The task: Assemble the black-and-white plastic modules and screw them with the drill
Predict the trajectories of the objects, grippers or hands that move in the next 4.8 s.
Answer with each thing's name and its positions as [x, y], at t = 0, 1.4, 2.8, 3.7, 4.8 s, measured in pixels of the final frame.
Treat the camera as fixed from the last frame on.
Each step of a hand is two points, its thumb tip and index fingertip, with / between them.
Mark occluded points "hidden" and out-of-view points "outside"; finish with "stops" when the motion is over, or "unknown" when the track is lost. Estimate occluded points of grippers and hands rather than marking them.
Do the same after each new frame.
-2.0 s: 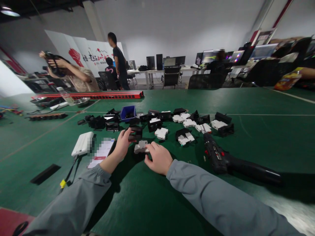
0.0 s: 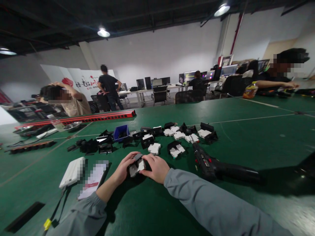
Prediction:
black plastic housing: [136, 164] [130, 153] [131, 154] stops
white plastic breaker module: [137, 168] [126, 151] [126, 154] stops
left hand: [136, 159]/[139, 154] [124, 151]/[131, 150] [124, 152]/[133, 151] [125, 152]/[130, 147] [126, 152]/[131, 151]
right hand: [141, 173]/[142, 159] [142, 181]/[135, 173] [145, 173]/[143, 170] [144, 174]/[143, 170] [147, 174]/[143, 170]

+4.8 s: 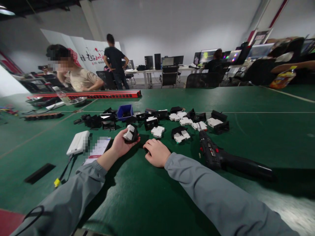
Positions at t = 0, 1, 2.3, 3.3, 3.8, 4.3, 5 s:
black plastic housing: [133, 135] [136, 137] [143, 146] [143, 148] [143, 149] [137, 146] [130, 140]
white plastic breaker module: [129, 133] [133, 135] [145, 145] [147, 148] [145, 148] [131, 143] [134, 138]
left hand: [128, 130]/[134, 130] [133, 136]/[137, 132] [146, 154]/[145, 140] [149, 158]/[147, 140] [147, 152]/[148, 141] [130, 139]/[141, 137] [135, 137]/[132, 133]
right hand: [148, 153]/[145, 150] [150, 142]/[149, 144] [149, 146]/[151, 148] [147, 150]/[152, 148] [146, 150]/[151, 153] [151, 149]/[153, 154] [144, 150]/[142, 148]

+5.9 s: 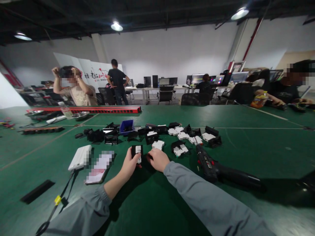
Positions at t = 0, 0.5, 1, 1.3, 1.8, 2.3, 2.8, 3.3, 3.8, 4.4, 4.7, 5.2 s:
black plastic housing: [136, 154] [138, 155] [139, 156] [140, 157] [155, 159] [158, 157] [160, 159] [159, 159] [160, 160] [158, 159] stops
white plastic breaker module: [138, 153] [140, 155] [141, 155] [142, 157] [157, 159] [161, 158] [163, 159] [163, 159] [164, 160] [162, 159] [161, 159] [158, 159]
left hand: [140, 153]/[137, 147] [142, 154]/[139, 149] [144, 156]/[141, 149] [145, 158]/[143, 149] [159, 163]/[157, 152] [163, 161]/[161, 152] [165, 164]/[163, 153] [165, 164]/[162, 153] [165, 167]/[164, 154] unknown
right hand: [149, 157]/[149, 157] [171, 160]/[169, 161] [185, 153]/[182, 155] [176, 161]/[177, 158] [175, 160]/[173, 159] [168, 168]/[167, 167] [168, 169]/[168, 171] [169, 168]/[169, 170] [168, 168]/[169, 170] [166, 170]/[167, 171] [166, 167]/[166, 167] [164, 166]/[165, 166]

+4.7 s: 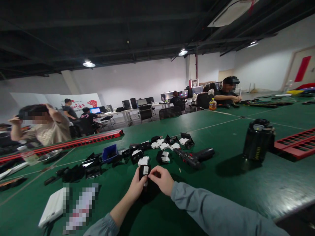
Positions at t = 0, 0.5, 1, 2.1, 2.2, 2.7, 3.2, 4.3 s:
white plastic breaker module: [146, 172] [143, 174] [145, 173] [147, 175] [147, 174] [148, 174] [139, 170] [143, 172]
left hand: [147, 174]/[144, 166] [143, 174]/[144, 168] [146, 176]/[144, 168] [148, 176]/[146, 167] [149, 177]/[146, 167] [149, 177]/[146, 164] [140, 170]/[142, 167] [145, 175]/[146, 169]
right hand: [149, 177]/[150, 177] [148, 176]/[149, 177] [149, 178]/[149, 176] [149, 178]/[150, 176] [149, 178]/[151, 176] [150, 177]/[151, 175] [155, 184]/[152, 183] [160, 170]/[161, 169]

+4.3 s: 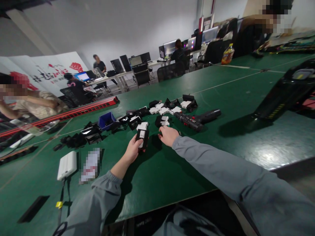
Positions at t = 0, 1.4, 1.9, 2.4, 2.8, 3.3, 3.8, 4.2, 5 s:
white plastic breaker module: [141, 138] [148, 139] [149, 139] [147, 139] [146, 141] [147, 143] [140, 139] [136, 137] [138, 138]
black cordless drill: [197, 120] [197, 120] [197, 120] [197, 120] [197, 120] [197, 120] [197, 120] [197, 121] [189, 130]
left hand: [144, 140]/[144, 134] [149, 145]/[146, 133] [149, 144]/[147, 133] [147, 144]/[146, 133] [147, 141]/[146, 133] [148, 147]/[145, 133] [142, 141]/[141, 134] [138, 138]/[139, 135] [140, 139]/[141, 135]
right hand: [160, 135]/[160, 133] [148, 142]/[146, 136] [151, 143]/[148, 134] [150, 143]/[147, 132] [150, 143]/[147, 132] [150, 146]/[146, 133] [153, 141]/[148, 128] [190, 114]/[190, 112] [184, 146]/[180, 120]

